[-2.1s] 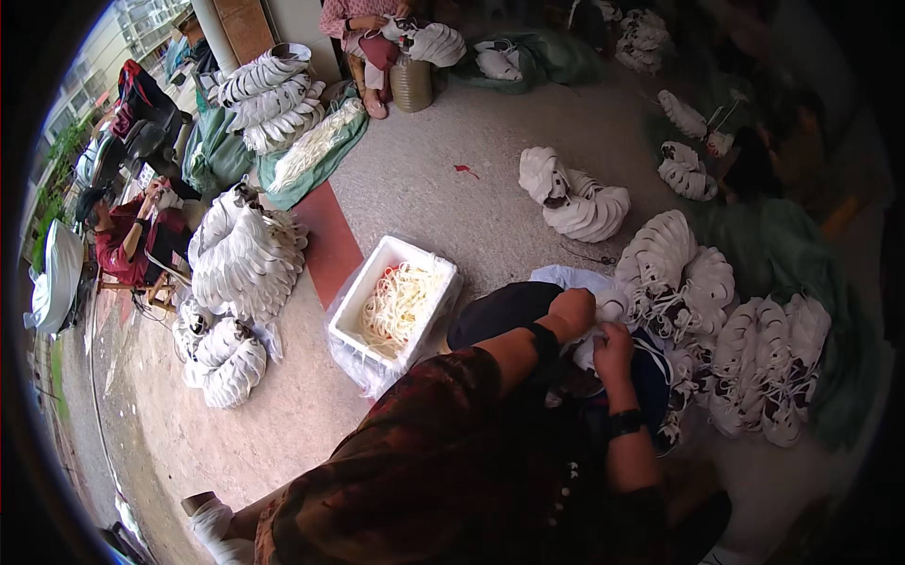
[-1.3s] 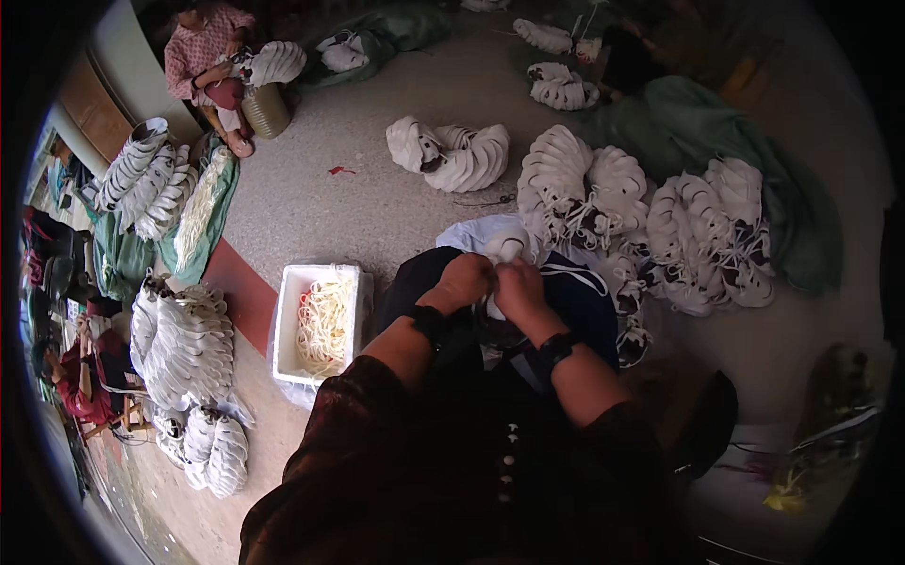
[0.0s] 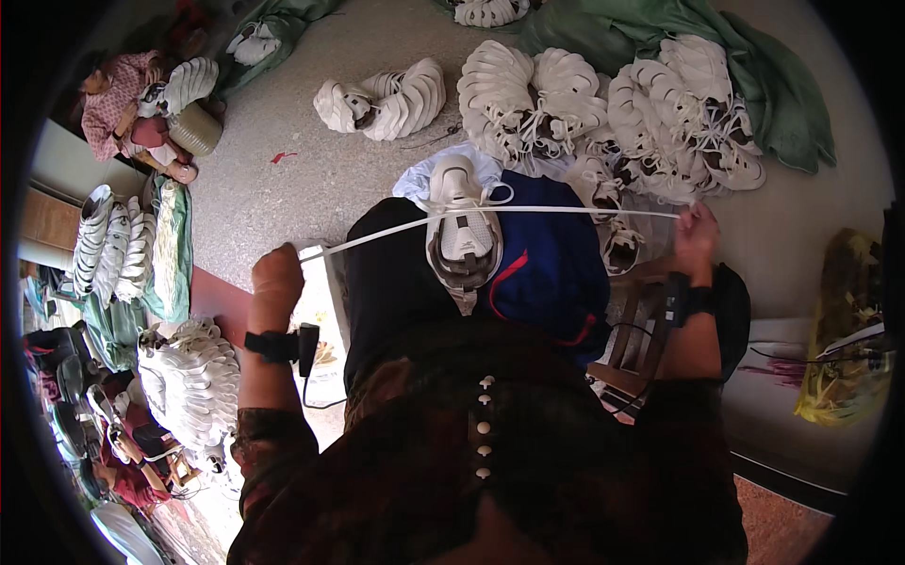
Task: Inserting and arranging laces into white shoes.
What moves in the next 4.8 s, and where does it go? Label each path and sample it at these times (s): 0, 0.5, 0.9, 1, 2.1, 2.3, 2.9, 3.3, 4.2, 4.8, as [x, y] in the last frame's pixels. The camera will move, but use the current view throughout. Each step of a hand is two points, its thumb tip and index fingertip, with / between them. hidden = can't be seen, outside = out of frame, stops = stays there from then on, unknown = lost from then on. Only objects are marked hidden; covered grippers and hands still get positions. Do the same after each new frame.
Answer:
left hand: [293, 262]/[290, 261] [406, 229]/[413, 208] [449, 231]/[450, 220] [449, 234]/[448, 223] [437, 208]/[425, 209] [431, 212]/[418, 211] [420, 202]/[418, 206] [417, 202]/[422, 201] [359, 245]/[356, 241] [367, 253]/[363, 251]
right hand: [695, 201]/[698, 212] [510, 201]/[513, 194] [476, 192]/[476, 199] [476, 190]/[477, 200] [484, 198]/[490, 206] [486, 202]/[492, 209] [486, 194]/[490, 206] [494, 192]/[504, 208] [571, 200]/[577, 199] [577, 217]/[578, 214]

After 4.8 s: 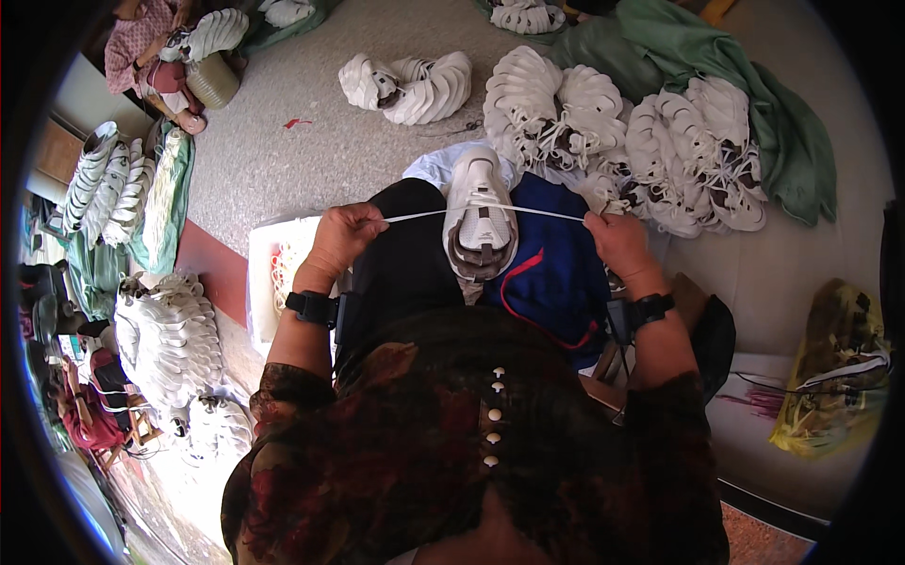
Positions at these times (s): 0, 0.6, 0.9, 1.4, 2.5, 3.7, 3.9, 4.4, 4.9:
left hand: [383, 227]/[379, 224] [449, 229]/[444, 220] [463, 230]/[457, 216] [463, 230]/[459, 213] [463, 231]/[459, 210] [462, 231]/[459, 212] [465, 225]/[458, 210] [452, 215]/[447, 215] [393, 232]/[387, 232]
right hand: [593, 227]/[594, 224] [497, 198]/[496, 195] [495, 198]/[494, 191] [500, 193]/[505, 192] [496, 191]/[498, 191] [519, 187]/[520, 193] [513, 197]/[516, 205] [517, 207]/[528, 207] [524, 214]/[525, 210]

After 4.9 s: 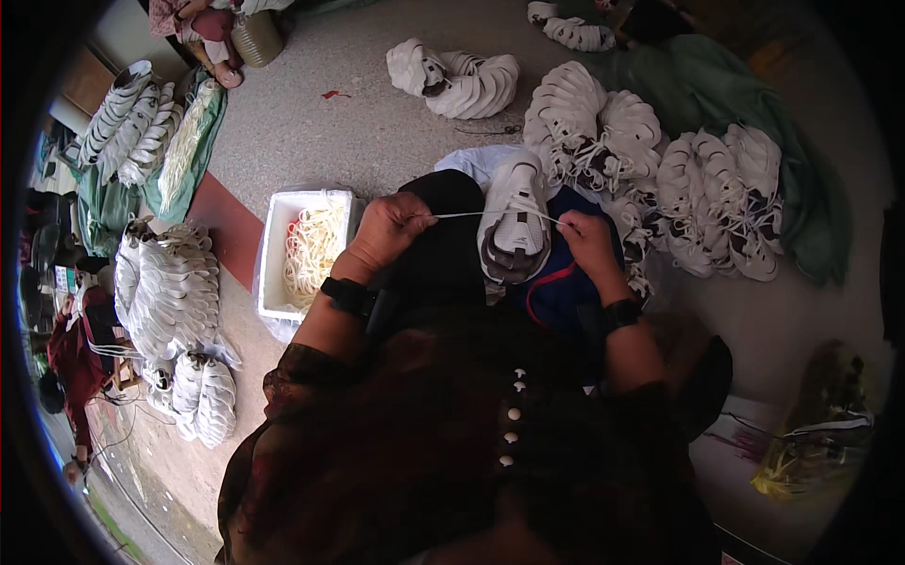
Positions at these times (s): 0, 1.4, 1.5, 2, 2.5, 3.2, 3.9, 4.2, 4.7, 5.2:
white sneaker: [515, 219] [515, 219] [515, 219] [517, 219] [515, 218] [527, 200] [513, 214] [513, 213] [515, 218] [518, 203]
white shoelace: [515, 210] [516, 209] [524, 210] [522, 206] [521, 203] [506, 204] [522, 201] [521, 201] [521, 203] [543, 199]
left hand: [432, 221]/[426, 220] [320, 240]/[316, 245] [390, 220]/[389, 223] [497, 212]/[490, 215] [496, 211]/[490, 215] [547, 226]/[538, 221] [493, 202]/[493, 200] [504, 196]/[499, 193] [503, 201]/[495, 197] [510, 215]/[506, 211]
right hand: [561, 228]/[562, 224] [670, 293]/[672, 299] [623, 262]/[626, 268] [541, 208]/[552, 218] [537, 209]/[542, 210] [557, 223]/[554, 223] [514, 222]/[513, 216] [517, 224]/[514, 210] [524, 217]/[513, 208] [520, 213]/[520, 211]

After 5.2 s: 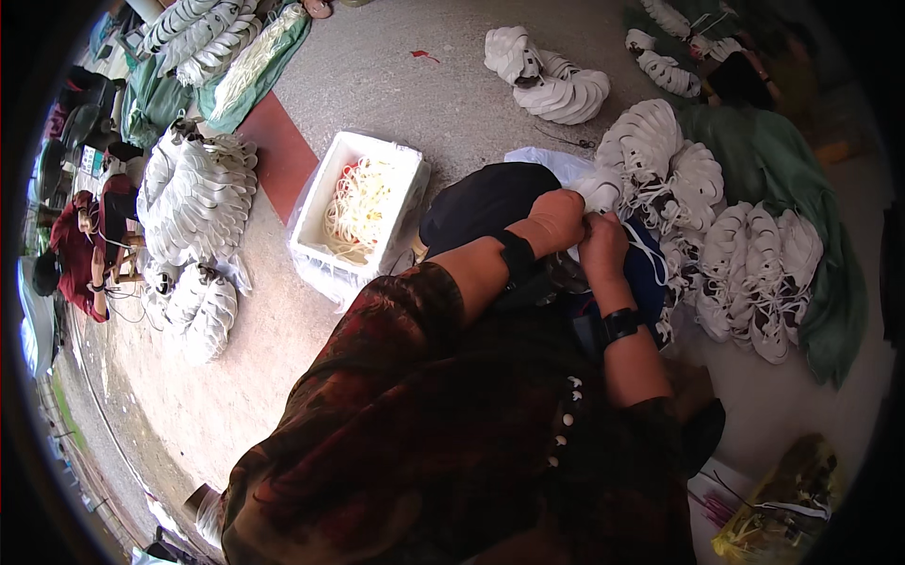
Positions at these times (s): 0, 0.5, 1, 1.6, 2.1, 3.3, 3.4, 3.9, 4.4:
white sneaker: [587, 215] [586, 242] [577, 229] stops
left hand: [576, 223]/[572, 219] [608, 225]/[614, 220] [578, 222]/[579, 217] [569, 214]/[567, 212] [580, 225]/[580, 222] [602, 218]/[599, 218] [605, 203]/[603, 210] [573, 232]/[571, 237] [579, 212]/[579, 219]
right hand: [586, 225]/[586, 223] [637, 246]/[636, 245] [596, 245]/[592, 237] [614, 231]/[612, 226] [616, 231]/[615, 229] [622, 234]/[622, 233] [620, 233]/[619, 231] [600, 241]/[599, 244] [598, 244]/[598, 246]

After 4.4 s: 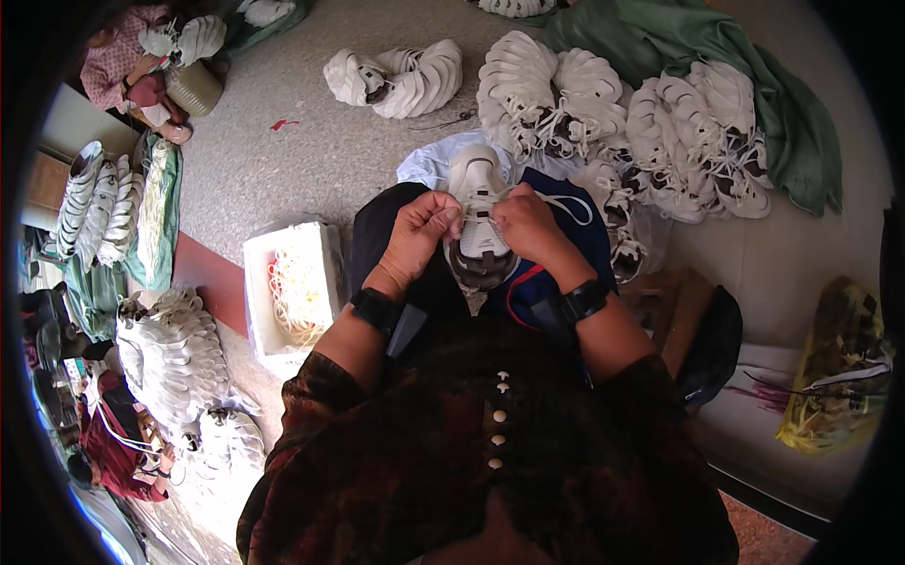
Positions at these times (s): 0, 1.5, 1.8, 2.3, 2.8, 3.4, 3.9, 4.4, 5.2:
left hand: [456, 209]/[460, 216] [452, 211]/[451, 208] [457, 193]/[456, 200] [227, 251]/[228, 260] [458, 208]/[450, 206] [473, 200]/[474, 210] [451, 204]/[441, 203] [428, 228]/[418, 222] [457, 226]/[460, 210]
right hand: [502, 221]/[503, 224] [485, 212]/[493, 212] [484, 196]/[494, 195] [694, 243]/[696, 247] [508, 205]/[514, 209] [502, 188]/[497, 197] [524, 202]/[523, 204] [543, 222]/[552, 215] [499, 208]/[496, 203]

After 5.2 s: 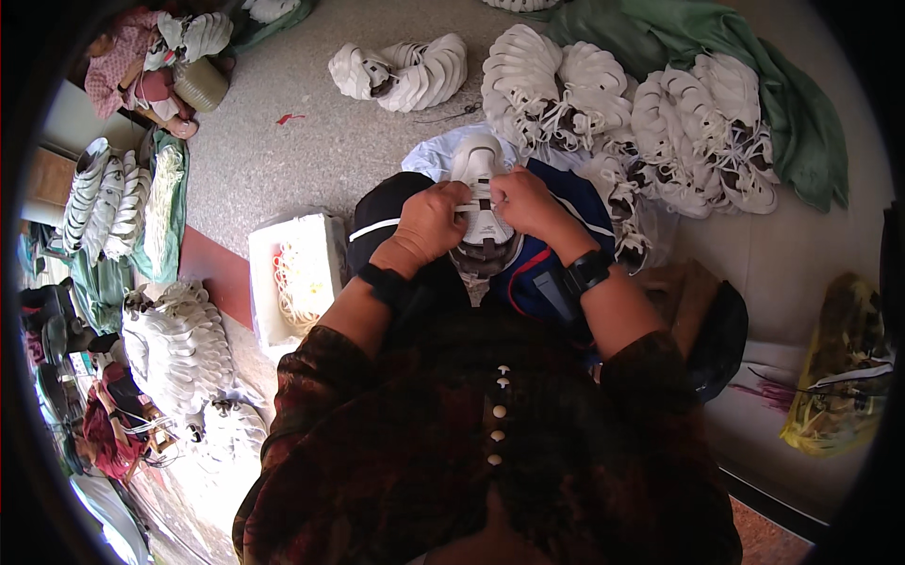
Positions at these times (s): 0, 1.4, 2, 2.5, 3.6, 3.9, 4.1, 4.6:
white shoelace: [478, 202] [485, 200] [479, 199] [482, 201] [485, 193] [485, 193] [492, 191] [496, 191]
left hand: [458, 216]/[461, 200] [465, 213]/[468, 203] [446, 207]/[446, 202] [285, 267]/[286, 267] [454, 207]/[444, 216] [462, 213]/[456, 220] [484, 215]/[482, 222] [479, 224]/[473, 219]
right hand: [499, 198]/[497, 193] [509, 218]/[498, 210] [517, 210]/[512, 206] [660, 240]/[659, 237] [511, 198]/[519, 200] [505, 199]/[513, 201] [502, 216]/[506, 211] [513, 211]/[516, 212]

